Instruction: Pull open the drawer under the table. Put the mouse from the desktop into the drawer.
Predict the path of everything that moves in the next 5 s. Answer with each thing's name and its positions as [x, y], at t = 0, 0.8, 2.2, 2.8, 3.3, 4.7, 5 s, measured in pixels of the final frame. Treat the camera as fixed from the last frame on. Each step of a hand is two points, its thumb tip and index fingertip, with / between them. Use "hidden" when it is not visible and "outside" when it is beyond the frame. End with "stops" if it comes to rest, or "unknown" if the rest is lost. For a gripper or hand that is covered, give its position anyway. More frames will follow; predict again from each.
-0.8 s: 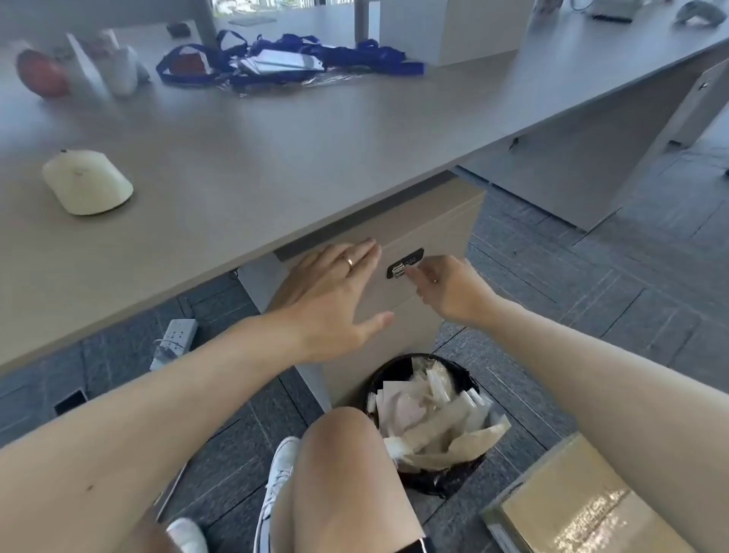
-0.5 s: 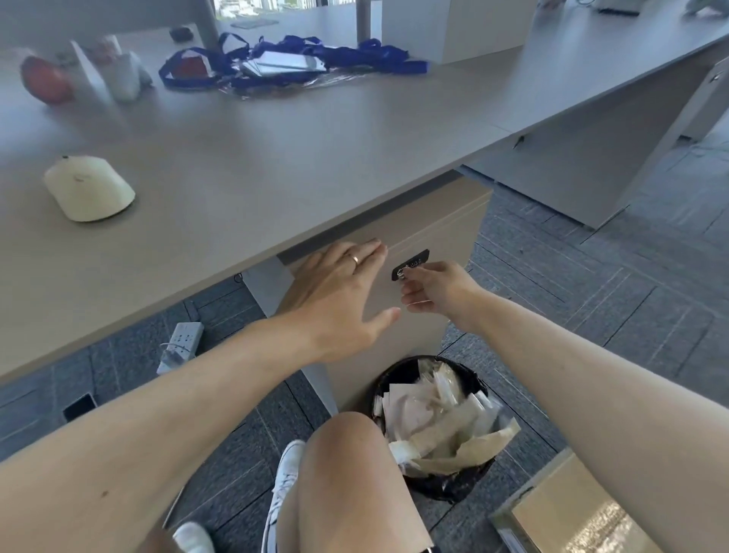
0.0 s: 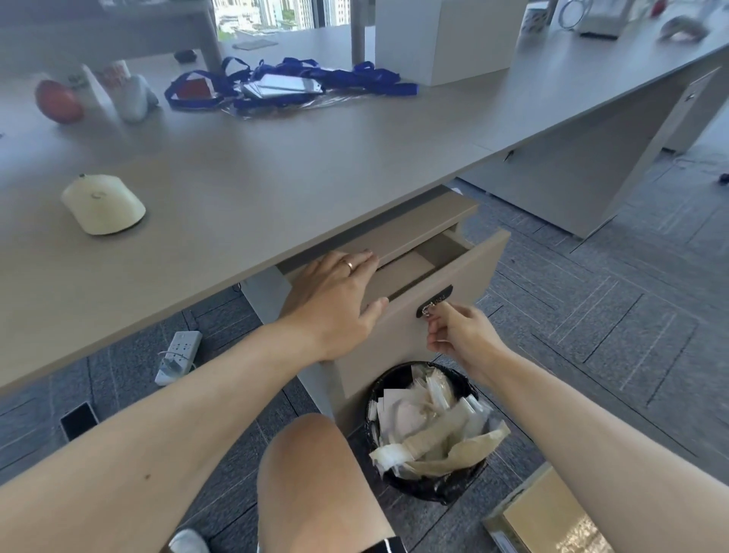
beige wooden drawer with lock: [419, 302] [448, 337] [424, 337] stops
cream white computer mouse: [104, 204] [104, 204] [104, 204] [98, 201] [313, 180] [411, 310] [408, 308]
left hand: [384, 292]/[377, 247] [378, 323]/[367, 258] outside outside [221, 272]/[215, 218] [390, 342]/[365, 258] [390, 343]/[367, 257]
right hand: [433, 312]/[425, 321] [510, 381]/[503, 390] [29, 204]/[54, 150] [86, 219]/[70, 178] [318, 205]/[299, 158] [422, 327]/[402, 287] [418, 334]/[395, 286]

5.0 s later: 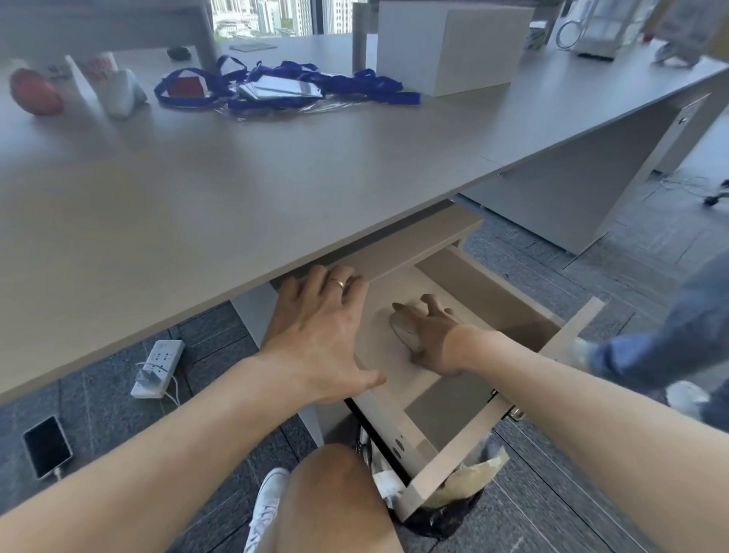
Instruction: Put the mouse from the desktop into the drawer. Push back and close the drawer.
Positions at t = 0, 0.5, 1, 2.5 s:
beige wooden drawer with lock: [461, 385] [461, 385] [458, 380] [389, 313]
cream white computer mouse: [408, 327] [405, 322] [423, 339] hidden
left hand: [391, 370]/[368, 273] [388, 370]/[365, 272] [389, 379]/[364, 272] [336, 336]/[339, 289]
right hand: [417, 356]/[393, 303] [413, 344]/[395, 303] [487, 359]/[529, 292] [405, 279]/[406, 287]

